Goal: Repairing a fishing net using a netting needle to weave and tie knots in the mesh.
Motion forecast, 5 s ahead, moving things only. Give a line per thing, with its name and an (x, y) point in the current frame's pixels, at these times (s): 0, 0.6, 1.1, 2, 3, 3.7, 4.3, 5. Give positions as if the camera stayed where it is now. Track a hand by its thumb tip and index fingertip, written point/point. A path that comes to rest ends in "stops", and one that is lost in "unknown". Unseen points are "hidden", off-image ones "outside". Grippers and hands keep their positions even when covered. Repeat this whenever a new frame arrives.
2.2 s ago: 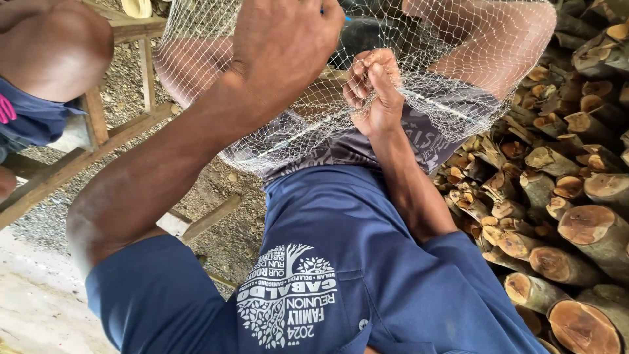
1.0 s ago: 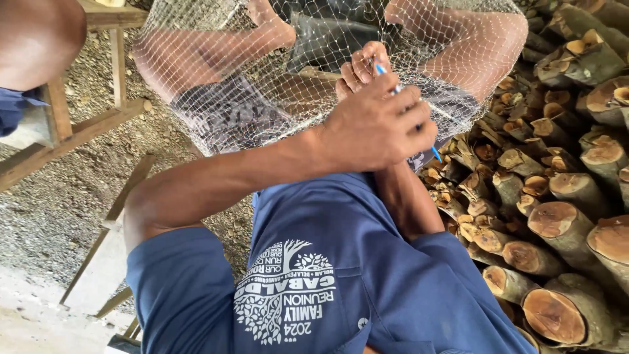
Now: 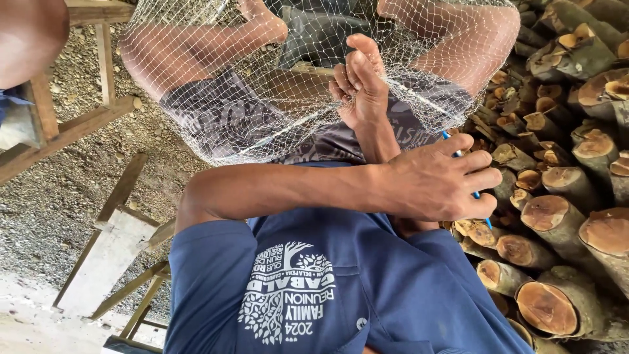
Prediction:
blue netting needle: (467, 180) (418, 173) (313, 54) (363, 50) (350, 64) (301, 71) (300, 81) (301, 82)
white mesh fishing net: (324, 77) (328, 75) (327, 75) (336, 72) (315, 69) (315, 71) (309, 70) (314, 72)
left hand: (482, 187)/(474, 194) (430, 192)/(442, 181) (317, 54)/(319, 47) (376, 50)/(384, 42) (367, 62)/(377, 44) (289, 73)/(308, 54) (300, 80)/(315, 64) (298, 81)/(313, 66)
right hand: (355, 55)/(350, 41) (373, 48)/(365, 38) (375, 47)/(365, 41) (371, 51)/(344, 34) (371, 57)/(353, 58) (374, 46)/(366, 47) (389, 50)/(381, 43) (389, 54)/(383, 48)

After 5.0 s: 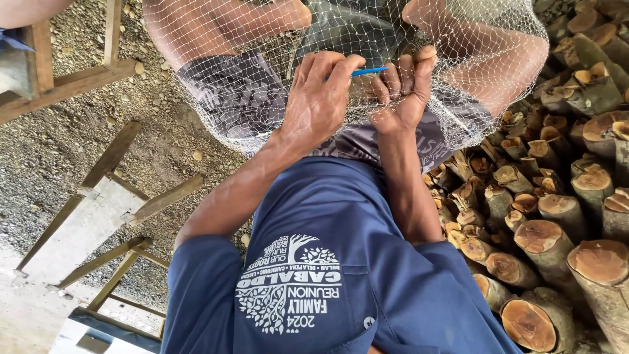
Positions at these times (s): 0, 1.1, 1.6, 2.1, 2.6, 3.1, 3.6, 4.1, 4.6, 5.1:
blue netting needle: (344, 75) (341, 71) (345, 72) (345, 70) (346, 70) (353, 60) (375, 50) (406, 56) (447, 74) (471, 195)
white mesh fishing net: (352, 67) (356, 70) (360, 72) (364, 74) (368, 75) (368, 76) (371, 79) (364, 76) (381, 81) (372, 84)
left hand: (341, 73)/(360, 60) (339, 73)/(353, 57) (344, 74)/(358, 59) (345, 74)/(358, 56) (346, 73)/(358, 57) (351, 60)/(365, 49) (362, 48)/(389, 43) (417, 64)/(436, 49) (448, 81)/(459, 68) (480, 204)/(495, 213)
right hand: (431, 61)/(427, 54) (433, 62)/(426, 56) (430, 63)/(426, 59) (429, 62)/(426, 57) (430, 62)/(424, 59) (430, 63)/(424, 59) (431, 63)/(423, 61) (414, 58)/(404, 47) (420, 58)/(404, 57) (408, 68)/(402, 50)

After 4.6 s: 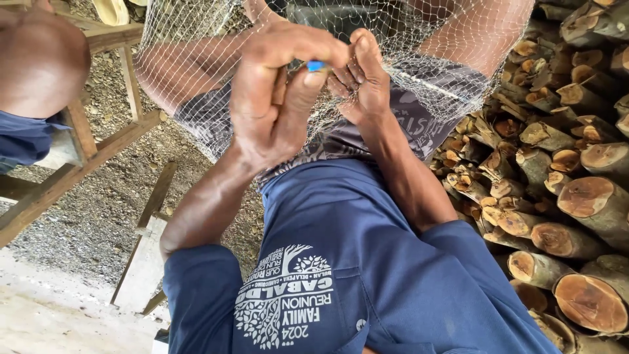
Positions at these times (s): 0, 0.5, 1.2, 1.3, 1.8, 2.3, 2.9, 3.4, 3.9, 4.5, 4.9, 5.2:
blue netting needle: (313, 66) (433, 172) (489, 160) (487, 163) (473, 170) (470, 163) (453, 161) (458, 162) (394, 120) (305, 61) (333, 58) (342, 60)
white mesh fishing net: (332, 74) (322, 79) (316, 78) (315, 78) (312, 82) (316, 86) (321, 93) (322, 95) (333, 95) (331, 88) (333, 88) (337, 83)
left hand: (316, 72)/(324, 56) (442, 181)/(463, 187) (509, 168)/(540, 165) (506, 168)/(534, 168) (494, 187)/(518, 174) (490, 173)/(511, 164) (477, 173)/(485, 163) (480, 173)/(486, 167) unknown
right hand: (362, 40)/(349, 43) (351, 53)/(343, 37) (340, 56)/(338, 50) (341, 57)/(337, 50) (337, 66)/(339, 56) (338, 62)/(338, 56) (348, 72)/(345, 63) (359, 71)/(354, 65) (358, 69)/(358, 76) (348, 68)/(349, 74) (347, 69)/(342, 69) (340, 68)/(338, 62)

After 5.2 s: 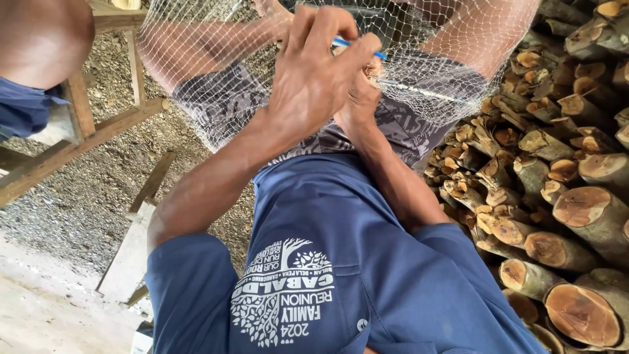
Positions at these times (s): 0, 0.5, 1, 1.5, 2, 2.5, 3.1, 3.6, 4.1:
blue netting needle: (339, 42) (304, 21) (317, 85) (277, 141) (362, 171) (402, 236) (463, 234) (471, 238) (440, 194)
left hand: (345, 43)/(364, 44) (336, 43)/(334, 40) (338, 105)/(348, 100) (278, 153)/(295, 149) (384, 174)/(392, 175) (417, 248)/(436, 244) (482, 249)/(498, 244) (491, 254)/(505, 245) (455, 199)/(465, 199)
right hand: (339, 58)/(338, 53) (337, 55)/(345, 57) (341, 60)/(341, 63) (341, 62)/(342, 68) (337, 68)/(341, 74) (348, 76)/(344, 77) (347, 84)/(349, 82) (352, 81)/(351, 80) (379, 59)/(368, 55)

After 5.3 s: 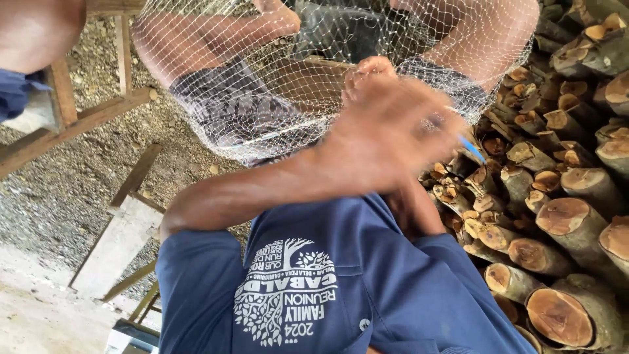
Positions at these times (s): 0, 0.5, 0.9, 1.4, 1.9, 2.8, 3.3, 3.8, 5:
blue netting needle: (444, 126) (496, 171) (500, 157) (366, 22) (316, 66) (305, 49) (327, 60) (354, 153) hidden
white mesh fishing net: (327, 77) (331, 79) (331, 79) (335, 85) (329, 80) (336, 81) (337, 78) (328, 81) (330, 103)
left hand: (427, 153)/(440, 128) (527, 183)/(520, 184) (532, 169)/(518, 173) (360, 23)/(387, 9) (318, 66)/(329, 57) (329, 62)/(340, 53) (340, 86)/(349, 80) (369, 175)/(370, 174) unknown
right hand: (371, 79)/(352, 60) (362, 75)/(363, 61) (368, 67)/(366, 63) (366, 67)/(369, 77) (360, 66)/(360, 74) (356, 70)/(356, 72) (354, 69)/(348, 69) (352, 86)/(348, 83) (352, 81)/(354, 87)

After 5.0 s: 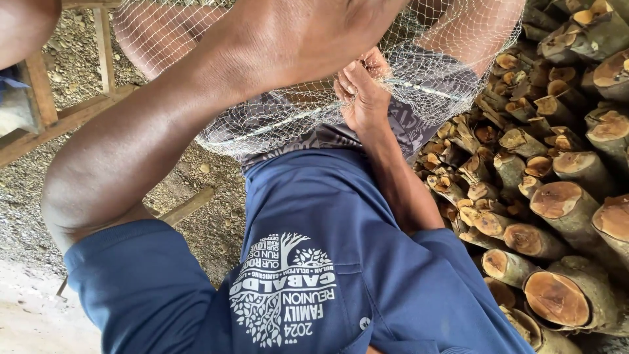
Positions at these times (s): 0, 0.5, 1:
white mesh fishing net: (324, 90) (319, 116) (265, 23)

